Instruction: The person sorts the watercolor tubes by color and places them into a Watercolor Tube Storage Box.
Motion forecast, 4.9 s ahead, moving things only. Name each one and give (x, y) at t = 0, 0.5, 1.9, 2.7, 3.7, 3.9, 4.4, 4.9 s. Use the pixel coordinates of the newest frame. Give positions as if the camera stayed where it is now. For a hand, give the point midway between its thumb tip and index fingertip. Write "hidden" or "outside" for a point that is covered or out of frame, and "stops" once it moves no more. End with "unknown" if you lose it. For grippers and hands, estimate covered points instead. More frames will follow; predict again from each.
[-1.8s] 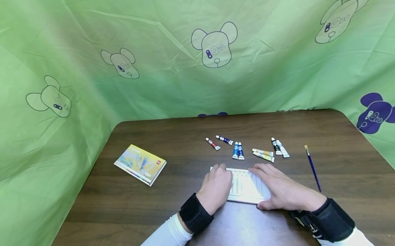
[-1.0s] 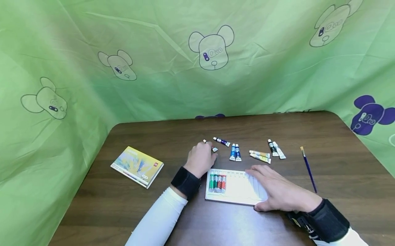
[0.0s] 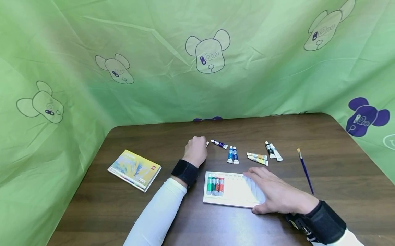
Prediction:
crimson red paint tube: (206, 146) (205, 148) hidden hidden hidden hidden (225, 187) (225, 187)
left hand: (208, 147) (208, 152) (230, 183) (230, 186) (233, 188) (233, 185) (224, 160) (226, 148)

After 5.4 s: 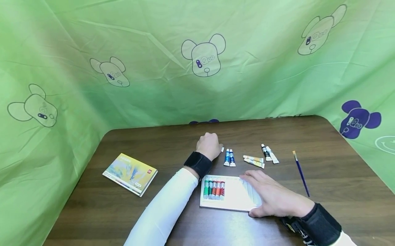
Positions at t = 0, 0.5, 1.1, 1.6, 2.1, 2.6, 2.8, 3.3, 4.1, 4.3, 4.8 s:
purple paint tube: (220, 148) (217, 151) (211, 147) (204, 156) (202, 160) (202, 159) (202, 159) (208, 162) hidden hidden hidden
left hand: (223, 145) (221, 141) (213, 149) (205, 158) (203, 163) (203, 162) (203, 163) (211, 167) (232, 185) (232, 186) (234, 189)

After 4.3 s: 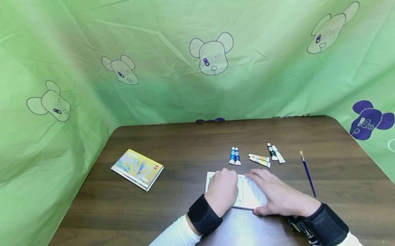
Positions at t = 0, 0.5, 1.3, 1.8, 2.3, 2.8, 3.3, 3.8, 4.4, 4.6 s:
left hand: (237, 184) (239, 187) (241, 187) (242, 186) (240, 182) (231, 162) (234, 154) stops

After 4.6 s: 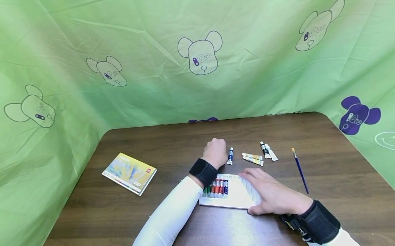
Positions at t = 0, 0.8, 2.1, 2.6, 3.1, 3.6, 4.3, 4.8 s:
left hand: (229, 152) (229, 154) (233, 185) (235, 190) (238, 188) (237, 196) stops

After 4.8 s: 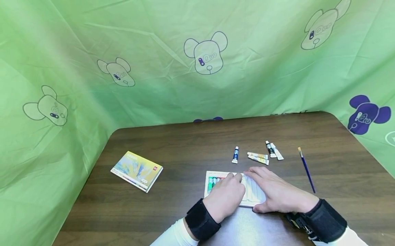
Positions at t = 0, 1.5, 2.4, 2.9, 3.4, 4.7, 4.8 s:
dark blue paint tube: (236, 155) (236, 155) (237, 153) (238, 153) (237, 152) (228, 157) (227, 156)
left hand: (243, 193) (241, 177) (240, 156) (240, 155) (238, 154) (229, 160) (229, 160)

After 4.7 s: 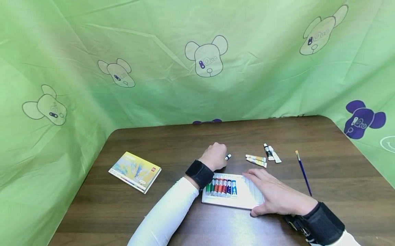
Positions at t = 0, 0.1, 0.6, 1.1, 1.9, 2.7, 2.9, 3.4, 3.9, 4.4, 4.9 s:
dark blue paint tube: (226, 159) (226, 158) (225, 158) (221, 160) hidden hidden hidden hidden hidden hidden (238, 190)
left hand: (228, 162) (227, 162) (226, 162) (222, 162) (239, 182) (244, 187) (244, 187) (244, 187) (243, 192) stops

